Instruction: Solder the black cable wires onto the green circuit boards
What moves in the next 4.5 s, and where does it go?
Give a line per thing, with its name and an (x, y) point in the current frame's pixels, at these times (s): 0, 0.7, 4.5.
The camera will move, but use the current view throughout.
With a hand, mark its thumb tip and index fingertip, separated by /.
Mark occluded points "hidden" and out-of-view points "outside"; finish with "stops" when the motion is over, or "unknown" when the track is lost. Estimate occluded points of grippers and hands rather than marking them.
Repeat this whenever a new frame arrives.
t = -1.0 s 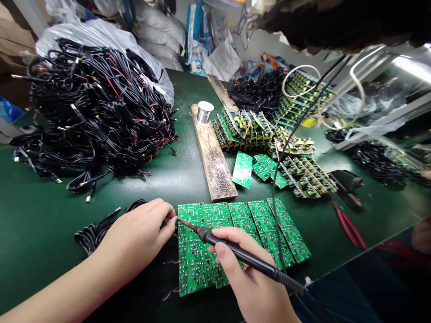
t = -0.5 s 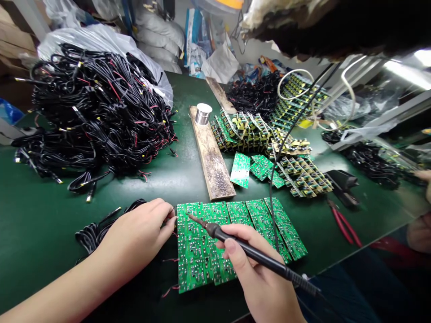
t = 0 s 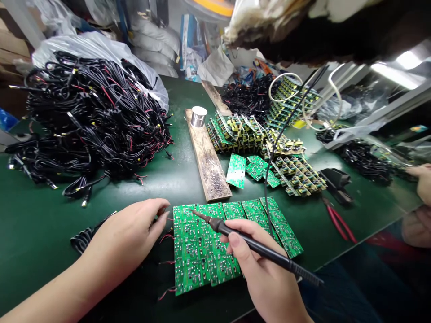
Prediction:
black soldering iron: (255, 245) (235, 237) (275, 270)
left hand: (166, 214)/(164, 211) (170, 218)/(169, 226) (82, 231)/(71, 227)
right hand: (231, 230)/(224, 227) (220, 227)/(211, 227) (260, 262)/(244, 254)

